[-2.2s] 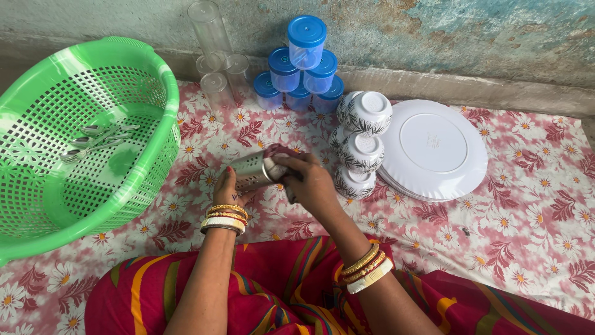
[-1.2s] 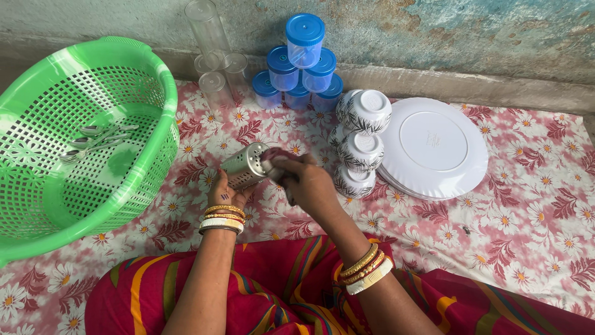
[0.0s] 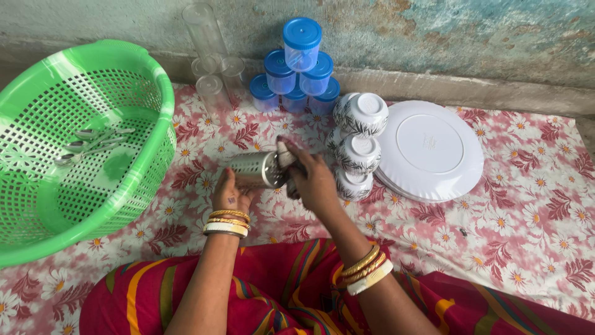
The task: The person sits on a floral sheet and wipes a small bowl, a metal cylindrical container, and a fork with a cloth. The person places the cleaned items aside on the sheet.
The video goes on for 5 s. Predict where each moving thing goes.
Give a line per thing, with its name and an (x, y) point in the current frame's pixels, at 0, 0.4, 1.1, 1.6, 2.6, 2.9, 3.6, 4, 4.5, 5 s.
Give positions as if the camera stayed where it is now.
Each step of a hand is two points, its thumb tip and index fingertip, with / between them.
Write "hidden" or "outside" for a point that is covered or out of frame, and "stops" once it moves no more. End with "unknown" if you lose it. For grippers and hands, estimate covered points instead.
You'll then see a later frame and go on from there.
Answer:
perforated steel cylindrical container: (256, 170) (244, 177) (234, 176) (244, 170) (248, 176) (253, 171) (243, 169) (252, 167) (249, 172) (240, 164)
maroon and white cloth: (288, 164) (260, 161) (257, 167) (273, 166) (272, 164) (283, 164) (277, 164) (281, 160) (273, 152) (279, 175)
left hand: (226, 170)/(236, 164) (227, 173)/(243, 173) (218, 172)/(239, 174) (218, 173)/(231, 167) (222, 172)/(236, 170) (226, 171)/(237, 167) (216, 172)/(232, 168) (226, 168)/(236, 163) (225, 168)/(234, 165) (211, 171)/(225, 162)
right hand: (292, 171)/(291, 146) (275, 186)/(257, 167) (271, 191)/(252, 173) (279, 179)/(272, 157) (281, 180)/(267, 158) (291, 175)/(282, 150) (286, 177)/(272, 162) (290, 175)/(280, 152) (280, 178)/(270, 151) (279, 177)/(278, 151)

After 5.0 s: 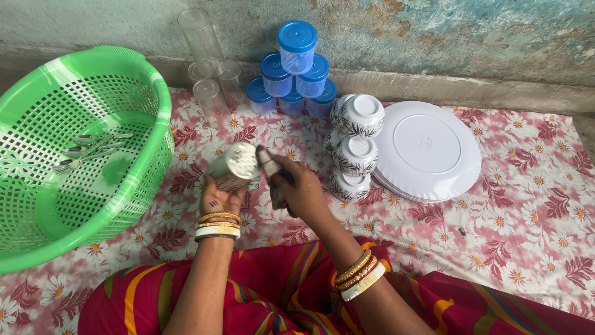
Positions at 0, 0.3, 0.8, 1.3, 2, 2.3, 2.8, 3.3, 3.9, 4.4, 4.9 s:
perforated steel cylindrical container: (235, 166) (239, 171) (253, 170) (226, 159) (250, 163) (249, 162) (253, 165) (276, 169) (263, 164) (260, 164) (274, 171)
maroon and white cloth: (274, 177) (263, 154) (286, 179) (250, 176) (267, 166) (264, 170) (269, 168) (304, 175) (287, 172) (281, 174) (300, 185)
left hand: (206, 173)/(221, 164) (217, 173)/(221, 169) (224, 170)/(230, 167) (233, 166)/(229, 159) (248, 172)/(242, 162) (237, 169)/(238, 159) (257, 176)/(245, 160) (266, 181)/(261, 163) (247, 171)/(254, 168) (254, 174)/(257, 166) (257, 174)/(262, 171)
right hand: (274, 179)/(273, 153) (267, 175)/(263, 150) (279, 174)/(290, 153) (257, 200)/(246, 172) (272, 182)/(272, 158) (269, 187)/(263, 163) (272, 182)/(272, 159) (305, 161)/(308, 144) (287, 168)/(290, 143) (275, 175)/(289, 149) (288, 164)/(300, 158)

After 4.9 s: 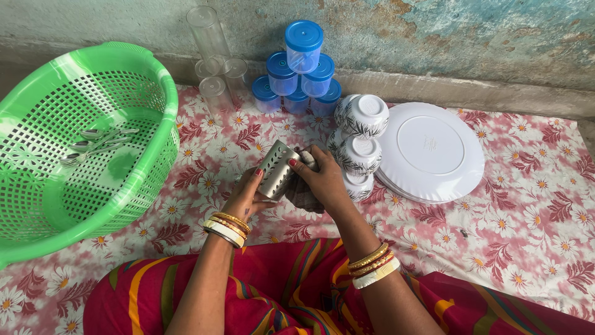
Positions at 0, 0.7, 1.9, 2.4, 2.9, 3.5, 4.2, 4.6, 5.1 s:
perforated steel cylindrical container: (277, 170) (282, 158) (282, 159) (263, 151) (266, 156) (250, 151) (256, 154) (256, 159) (270, 156)
maroon and white cloth: (302, 184) (307, 180) (305, 182) (297, 162) (277, 147) (266, 155) (274, 154) (275, 157) (296, 172)
left hand: (260, 173)/(265, 170) (277, 306)/(273, 300) (255, 187)/(249, 187) (259, 160)/(250, 155) (256, 165)/(256, 165) (233, 161)/(260, 165) (245, 161)/(250, 159) (250, 159)/(255, 156) (244, 159)/(266, 157)
right hand: (291, 163)/(303, 158) (298, 153)/(311, 148) (303, 155)/(313, 153) (296, 160)/(318, 137) (280, 169)/(274, 144) (277, 179)/(262, 155) (287, 173)/(276, 148) (278, 171)/(276, 147) (301, 165)/(298, 145)

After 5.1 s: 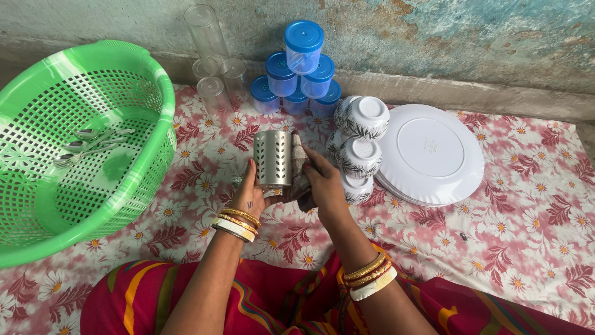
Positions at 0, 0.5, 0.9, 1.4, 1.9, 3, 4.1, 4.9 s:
perforated steel cylindrical container: (273, 158) (256, 157) (263, 161) (265, 162) (249, 159) (262, 161) (258, 168) (256, 170)
maroon and white cloth: (299, 175) (270, 157) (288, 171) (292, 174) (261, 162) (288, 181) (275, 160) (277, 170)
left hand: (248, 161)/(270, 159) (245, 155)/(255, 145) (248, 162)/(262, 154) (246, 160)/(266, 160) (235, 155)/(258, 157) (245, 157)/(257, 152) (257, 170)/(247, 150) (252, 161)/(248, 157)
right hand: (305, 167)/(303, 147) (278, 182)/(267, 161) (294, 166)/(293, 145) (297, 168)/(296, 146) (274, 186)/(261, 166) (292, 172)/(292, 154) (284, 179)/(271, 156) (285, 177)/(279, 151)

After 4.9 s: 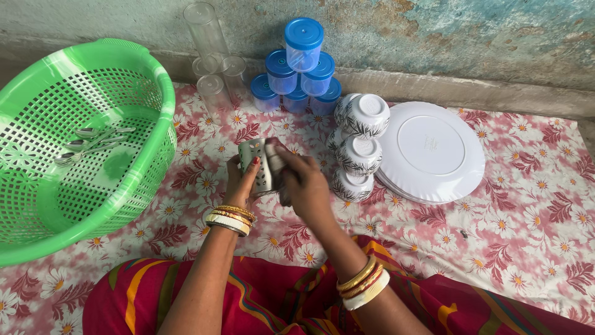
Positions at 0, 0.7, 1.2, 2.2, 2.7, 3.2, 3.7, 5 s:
perforated steel cylindrical container: (257, 166) (268, 163) (265, 166) (268, 164) (255, 160) (271, 160) (258, 160) (263, 158)
maroon and white cloth: (278, 166) (295, 172) (287, 169) (296, 177) (274, 157) (296, 183) (269, 161) (286, 188)
left hand: (253, 157)/(249, 152) (244, 157)/(262, 154) (252, 158)/(265, 155) (251, 157)/(266, 153) (258, 160)/(244, 143) (250, 156)/(265, 150) (243, 157)/(245, 141) (245, 158)/(256, 151)
right hand: (286, 173)/(279, 147) (299, 163)/(298, 139) (294, 164)/(290, 138) (299, 165)/(298, 141) (275, 180)/(267, 156) (299, 166)/(298, 148) (272, 185)/(261, 161) (290, 171)/(291, 153)

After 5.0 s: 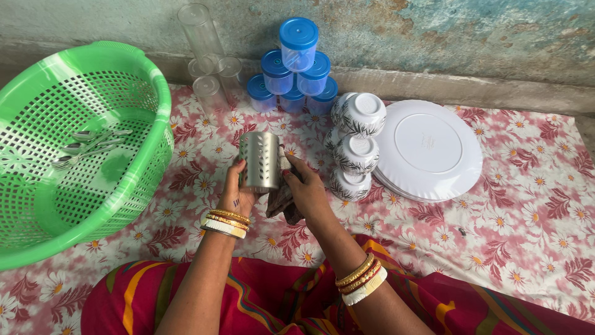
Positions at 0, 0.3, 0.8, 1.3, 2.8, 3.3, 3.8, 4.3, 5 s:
perforated steel cylindrical container: (259, 161) (250, 162) (265, 162) (266, 157) (257, 154) (258, 155) (276, 162) (259, 152) (251, 155)
maroon and white cloth: (283, 191) (264, 165) (287, 175) (288, 165) (281, 163) (269, 163) (299, 170) (275, 164) (262, 172)
left hand: (240, 161)/(252, 154) (244, 159)/(238, 156) (266, 168)/(250, 148) (249, 160)/(257, 153) (231, 160)/(263, 163) (249, 164)/(244, 153) (255, 161)/(280, 172) (243, 158)/(263, 164) (239, 159)/(249, 160)
right hand: (286, 174)/(286, 155) (270, 185)/(264, 161) (287, 166)/(293, 143) (290, 169)/(291, 146) (285, 174)/(282, 149) (272, 186)/(264, 164) (304, 163)/(305, 139) (279, 177)/(274, 155) (270, 190)/(261, 170)

